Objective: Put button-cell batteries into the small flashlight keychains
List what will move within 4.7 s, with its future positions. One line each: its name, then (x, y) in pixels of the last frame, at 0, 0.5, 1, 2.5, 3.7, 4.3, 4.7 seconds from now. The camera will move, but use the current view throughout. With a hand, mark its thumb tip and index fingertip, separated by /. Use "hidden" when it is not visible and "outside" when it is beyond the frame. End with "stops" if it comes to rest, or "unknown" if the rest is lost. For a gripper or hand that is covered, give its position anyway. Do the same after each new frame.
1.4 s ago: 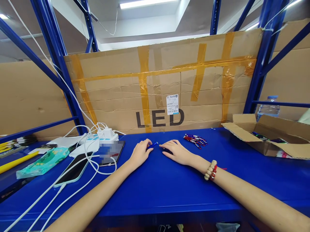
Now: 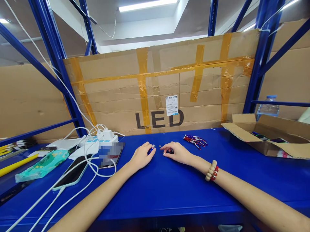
blue flashlight keychain body: (151, 149) (155, 150) stops
left hand: (155, 148)/(153, 154) (158, 151)/(157, 154) stops
right hand: (164, 154)/(160, 150) (163, 145)/(162, 145) (162, 148)/(162, 149) (161, 152)/(159, 151) (164, 149)/(164, 149) (160, 148)/(160, 149) (160, 149)/(159, 149)

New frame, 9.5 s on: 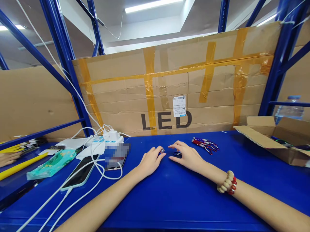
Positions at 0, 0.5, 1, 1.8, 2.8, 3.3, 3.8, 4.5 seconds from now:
blue flashlight keychain body: (161, 152) (163, 152) (162, 153) (166, 158) (167, 159) (164, 154) (166, 154) (168, 159)
blue flashlight end cap: (177, 153) (174, 154) (174, 155) (170, 157) (171, 158) (169, 154) (169, 153) (172, 158)
left hand: (165, 153)/(164, 154) (166, 153)/(165, 156) (167, 154)/(165, 156) (170, 162)/(169, 161) (171, 162)/(170, 162) (167, 156)/(165, 158) (168, 156)/(167, 158) (171, 161)/(173, 160)
right hand: (170, 157)/(168, 150) (176, 155)/(174, 154) (177, 157)/(178, 155) (171, 156)/(171, 158) (171, 160)/(172, 160) (170, 153)/(170, 154) (168, 152)/(167, 153) (172, 158)/(173, 161)

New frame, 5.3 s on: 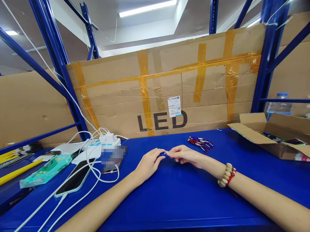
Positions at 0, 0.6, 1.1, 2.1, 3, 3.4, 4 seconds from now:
left hand: (164, 157)/(167, 153) (165, 159)/(170, 156) (163, 154)/(167, 154) (166, 159)/(170, 158) (164, 155)/(167, 154) (165, 156)/(168, 155) (163, 158)/(164, 159)

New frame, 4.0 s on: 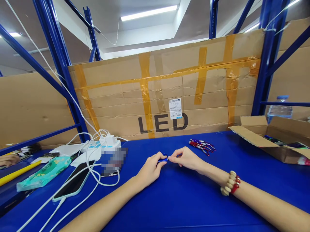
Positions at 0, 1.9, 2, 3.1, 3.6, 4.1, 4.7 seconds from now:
blue flashlight keychain body: (163, 160) hidden (152, 150) (155, 154) (155, 154) (157, 152) (163, 153)
right hand: (167, 158)/(171, 164) (168, 162)/(165, 156) (168, 162)/(165, 160) (165, 161)/(161, 157) (165, 161)/(164, 162) (168, 152)/(167, 155) (168, 151)/(163, 149)

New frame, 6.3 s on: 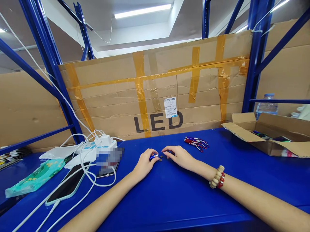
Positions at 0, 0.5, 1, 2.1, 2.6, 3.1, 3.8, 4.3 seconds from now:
blue flashlight keychain body: (154, 157) (151, 151) (152, 154) (151, 155) (152, 155) (151, 153) stops
left hand: (159, 157)/(159, 155) (156, 150)/(155, 155) (163, 154)/(158, 156) (164, 156)/(158, 156) (165, 156)/(158, 157) (161, 151)/(155, 154) (159, 150)/(154, 154) (157, 149)/(152, 153)
right hand: (165, 152)/(161, 152) (163, 156)/(160, 152) (160, 158)/(154, 154) (159, 162)/(152, 152) (161, 156)/(154, 149) (161, 155)/(155, 152) (161, 156)/(157, 157) (161, 154)/(156, 152)

